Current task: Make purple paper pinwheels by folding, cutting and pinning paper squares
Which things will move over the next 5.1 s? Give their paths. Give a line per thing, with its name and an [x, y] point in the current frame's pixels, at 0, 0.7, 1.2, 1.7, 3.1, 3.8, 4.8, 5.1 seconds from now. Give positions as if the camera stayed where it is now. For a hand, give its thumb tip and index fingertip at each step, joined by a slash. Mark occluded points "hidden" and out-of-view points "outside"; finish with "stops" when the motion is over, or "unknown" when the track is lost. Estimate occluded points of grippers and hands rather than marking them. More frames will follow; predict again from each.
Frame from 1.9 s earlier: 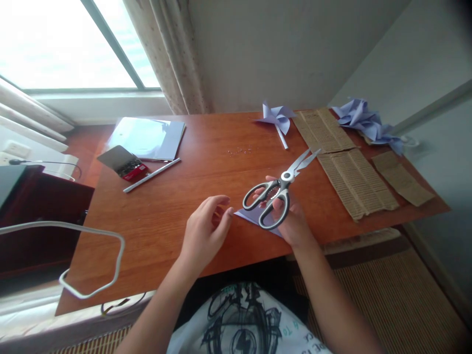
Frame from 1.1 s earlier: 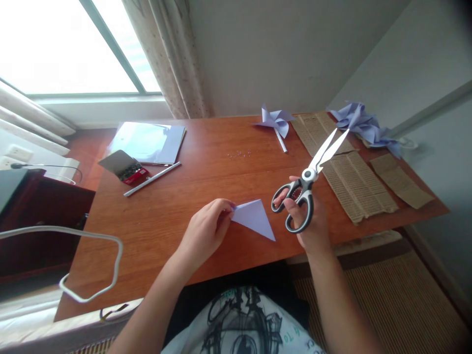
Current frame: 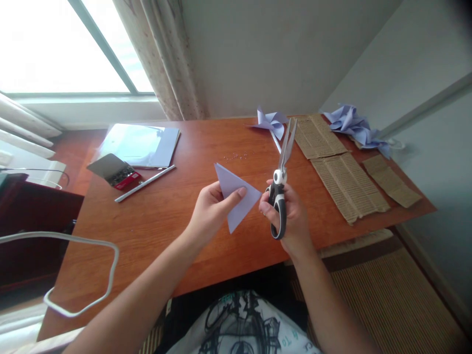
black and white scissors: [280, 178] [263, 173] [251, 200] [246, 200] [245, 199] [248, 187] [240, 188] [239, 190]
creased purple paper square: [236, 196] [221, 194] [204, 184] [208, 185] [211, 186] [211, 184] [203, 181] [203, 180]
left hand: [247, 192]/[244, 195] [238, 193]/[234, 194] [222, 182]/[217, 182] [225, 187]/[221, 183] [228, 188]/[224, 184] [227, 184]/[223, 184] [221, 179]/[215, 178] [221, 181]/[215, 179]
right hand: [260, 203]/[267, 184] [247, 198]/[255, 181] [248, 223]/[252, 202] [246, 223]/[249, 199] [249, 219]/[249, 195] [243, 208]/[246, 193] [238, 211]/[244, 186] [241, 211]/[244, 186]

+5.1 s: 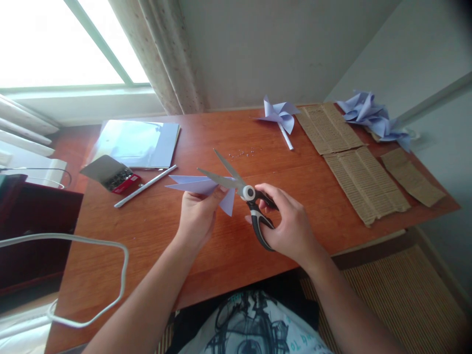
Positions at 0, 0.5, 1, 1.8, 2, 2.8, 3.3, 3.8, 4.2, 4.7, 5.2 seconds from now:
black and white scissors: [249, 194] [250, 193] [250, 193] [249, 193] [249, 189] [252, 182] [249, 195] [240, 173] [250, 179] [295, 179] [270, 181]
creased purple paper square: [209, 187] [210, 188] [210, 187] [213, 189] [213, 187] [203, 183] [202, 183] [195, 181] [197, 183] [204, 185] [210, 187]
left hand: [229, 185]/[222, 182] [231, 185]/[223, 183] [232, 186]/[224, 182] [233, 185]/[226, 181] [231, 183]/[225, 181] [220, 177]/[213, 177] [219, 176]/[211, 176] [212, 173]/[205, 175] [215, 175]/[208, 175] [222, 179]/[215, 176] [225, 180]/[220, 179]
right hand: [251, 217]/[255, 189] [251, 216]/[255, 188] [250, 216]/[255, 188] [250, 214]/[253, 190] [246, 215]/[251, 191] [259, 203]/[256, 184] [264, 209]/[258, 190] [258, 175]/[248, 187] [263, 196]/[261, 182] [303, 196]/[306, 185] [281, 199]/[280, 187]

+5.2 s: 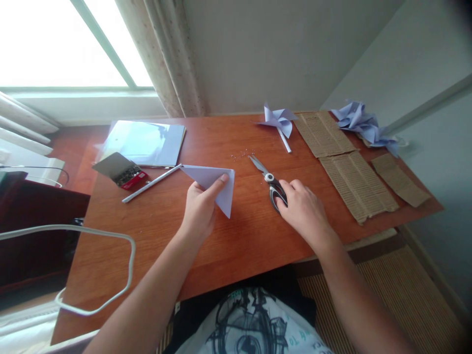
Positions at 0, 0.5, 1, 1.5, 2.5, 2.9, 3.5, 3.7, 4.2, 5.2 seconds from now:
creased purple paper square: [216, 183] [235, 188] [246, 189] [264, 193] [276, 196] [271, 193] [269, 194] [266, 198] [266, 202] [263, 190]
left hand: [230, 177]/[225, 176] [243, 186]/[241, 178] [252, 194]/[255, 178] [248, 193]/[253, 179] [254, 210]/[259, 181] [254, 201]/[254, 179] [256, 204]/[256, 180] [257, 205]/[258, 180] [250, 200]/[257, 183] [249, 191]/[250, 186]
right hand: [280, 197]/[279, 187] [239, 210]/[249, 176] [249, 209]/[257, 174] [283, 198]/[263, 176] [302, 208]/[272, 175] [308, 186]/[315, 158] [302, 188]/[292, 172] [293, 192]/[280, 188] [295, 185]/[291, 182] [290, 186]/[286, 184]

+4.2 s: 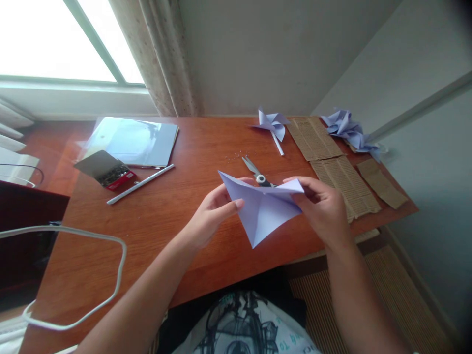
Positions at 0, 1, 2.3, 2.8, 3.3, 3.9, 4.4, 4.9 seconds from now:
black and white scissors: [261, 179] [261, 179] [261, 179] [261, 179] [261, 179] [260, 192] [272, 203] [256, 219]
creased purple paper square: [260, 204] [258, 192] [263, 192] [260, 184] [241, 173] [223, 164] [218, 161] [209, 156]
left hand: [245, 201]/[251, 185] [244, 193]/[244, 188] [243, 192]/[244, 199] [233, 183]/[240, 188] [242, 191]/[238, 196] [232, 183]/[233, 191] [226, 182]/[229, 195] [216, 180]/[222, 193]
right hand: [289, 188]/[284, 185] [283, 188]/[280, 187] [284, 176]/[281, 175] [282, 173]/[277, 174] [282, 178]/[272, 174] [276, 215]/[272, 195] [284, 226]/[272, 219] [267, 243]/[261, 226]

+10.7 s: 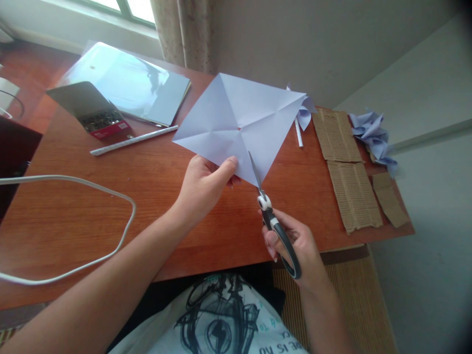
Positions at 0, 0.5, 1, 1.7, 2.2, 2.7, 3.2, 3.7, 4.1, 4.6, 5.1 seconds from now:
black and white scissors: [265, 204] [265, 204] [265, 204] [264, 198] stops
creased purple paper square: [239, 129] [240, 128] [239, 129] [248, 137] stops
left hand: [239, 161]/[238, 175] [238, 162]/[237, 176] [238, 162]/[237, 176] [245, 168]/[242, 180] [246, 169]/[243, 182] [249, 170]/[244, 183] [249, 171]/[246, 180] stops
right hand: [263, 231]/[257, 213] [262, 232]/[258, 213] [263, 233]/[257, 216] [268, 227]/[257, 210] [264, 227]/[257, 206] [266, 224]/[256, 204] [265, 223]/[256, 205] stops

